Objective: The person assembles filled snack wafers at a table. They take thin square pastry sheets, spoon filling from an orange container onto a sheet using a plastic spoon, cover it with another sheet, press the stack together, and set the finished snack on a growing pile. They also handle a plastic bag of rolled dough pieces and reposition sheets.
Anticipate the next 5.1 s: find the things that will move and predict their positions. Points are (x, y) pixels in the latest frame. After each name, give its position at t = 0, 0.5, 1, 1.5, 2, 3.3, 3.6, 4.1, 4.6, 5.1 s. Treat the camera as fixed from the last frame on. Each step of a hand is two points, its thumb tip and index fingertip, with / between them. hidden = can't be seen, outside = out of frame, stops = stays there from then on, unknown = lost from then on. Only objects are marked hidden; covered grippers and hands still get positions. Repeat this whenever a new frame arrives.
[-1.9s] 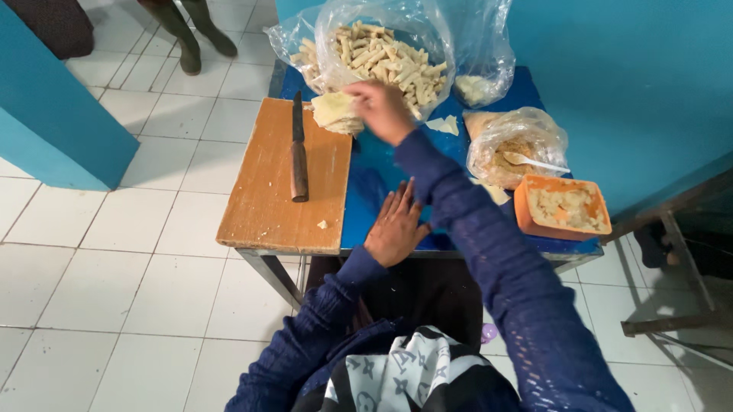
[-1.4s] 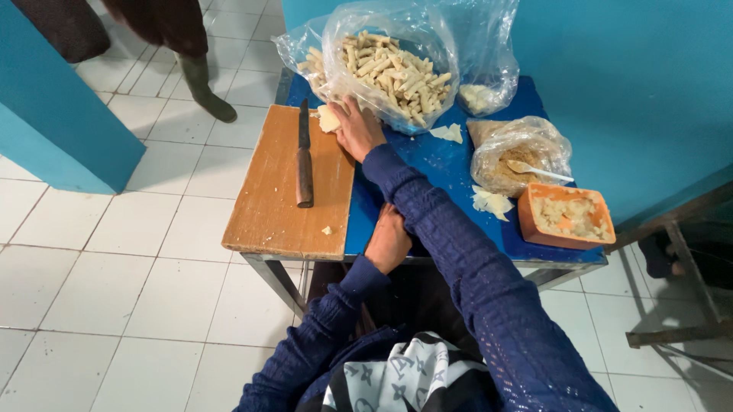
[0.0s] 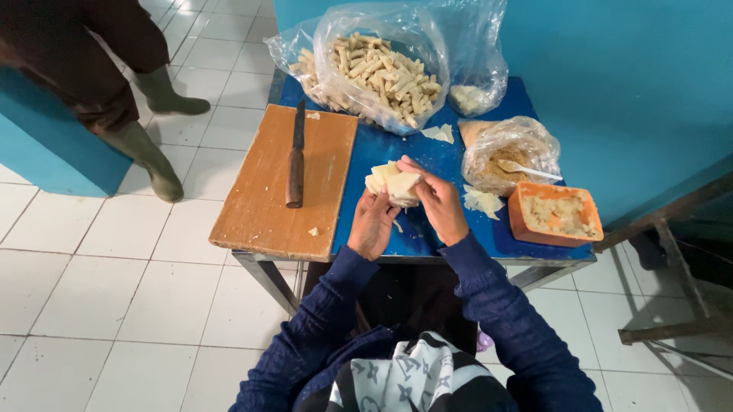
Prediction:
stack of pale pastry sheets: (393, 183) (400, 191) (414, 209) (394, 215) (389, 208) (392, 215) (392, 216) (388, 215) (385, 211) (385, 206)
thin pastry sheet: hidden (429, 172) (626, 248) (474, 208) (488, 216) stops
thin pastry sheet: hidden hidden hidden hidden hidden (411, 198) (434, 184) (432, 140) (410, 174) (414, 175)
left hand: (383, 188)/(391, 173) (383, 193)/(392, 176) (395, 205)/(408, 189) (381, 215)/(384, 194) (383, 216)/(382, 195) (391, 210)/(391, 195) (387, 209)/(388, 194) (382, 210)/(384, 195) (359, 209)/(376, 195) (373, 210)/(379, 193)
right hand: (415, 181)/(403, 163) (443, 165)/(429, 160) (530, 226)/(505, 217) (478, 216)/(476, 191) (393, 226)/(398, 205) (428, 198)/(419, 200) (452, 182)/(440, 179) (437, 155)/(432, 147) (424, 189)/(410, 182) (392, 220)/(397, 203)

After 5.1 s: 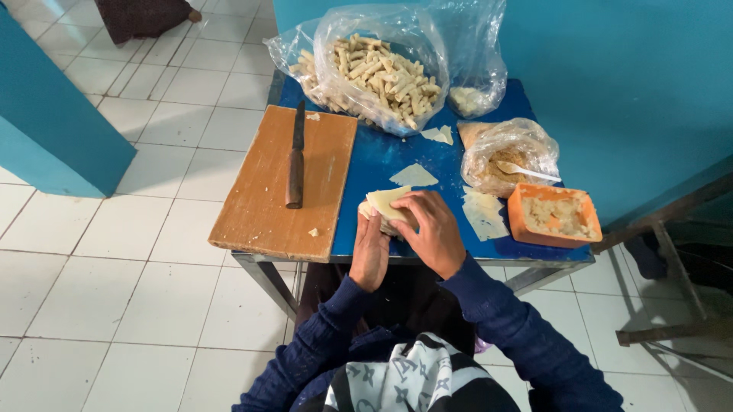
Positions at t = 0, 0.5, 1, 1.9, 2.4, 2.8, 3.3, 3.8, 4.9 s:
stack of pale pastry sheets: (385, 207) (388, 212) (394, 214) (397, 215) (398, 216) (396, 215) (392, 212) (390, 212) (387, 215)
thin pastry sheet: hidden hidden hidden hidden hidden hidden hidden (426, 198) (417, 180)
left hand: (373, 212)/(378, 194) (378, 211)/(382, 192) (391, 211)/(391, 197) (394, 213)/(393, 196) (394, 212)/(393, 196) (391, 213)/(389, 195) (390, 211)/(385, 191) (381, 212)/(382, 196) (376, 216)/(380, 204)
right hand: (392, 221)/(396, 204) (402, 214)/(402, 209) (414, 209)/(408, 209) (414, 211)/(411, 212) (413, 213)/(410, 215) (404, 214)/(407, 210) (407, 210)/(408, 211) (445, 189)/(445, 186) (425, 195)/(424, 187)

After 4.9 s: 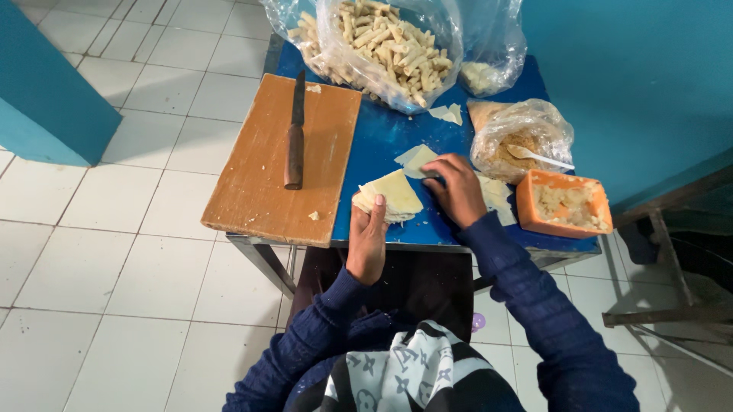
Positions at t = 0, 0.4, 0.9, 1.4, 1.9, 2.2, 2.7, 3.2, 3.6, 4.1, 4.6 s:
thin pastry sheet: hidden hidden hidden hidden hidden hidden hidden hidden hidden (446, 154) (420, 175)
left hand: (377, 198)/(381, 185) (376, 197)/(380, 185) (385, 194)/(380, 180) (380, 195)/(385, 187) (367, 200)/(375, 185) (371, 202)/(375, 181) (382, 202)/(376, 178) (394, 203)/(383, 177) (393, 205)/(379, 175) (375, 205)/(366, 184) (377, 206)/(367, 185)
right hand: (428, 177)/(427, 169) (420, 176)/(421, 174) (401, 202)/(404, 190) (447, 166)/(444, 164) (425, 183)/(425, 179) (425, 183)/(422, 177) (403, 199)/(403, 193) (407, 198)/(404, 198) (405, 199)/(406, 198) (452, 157)/(451, 154) (423, 194)/(420, 187)

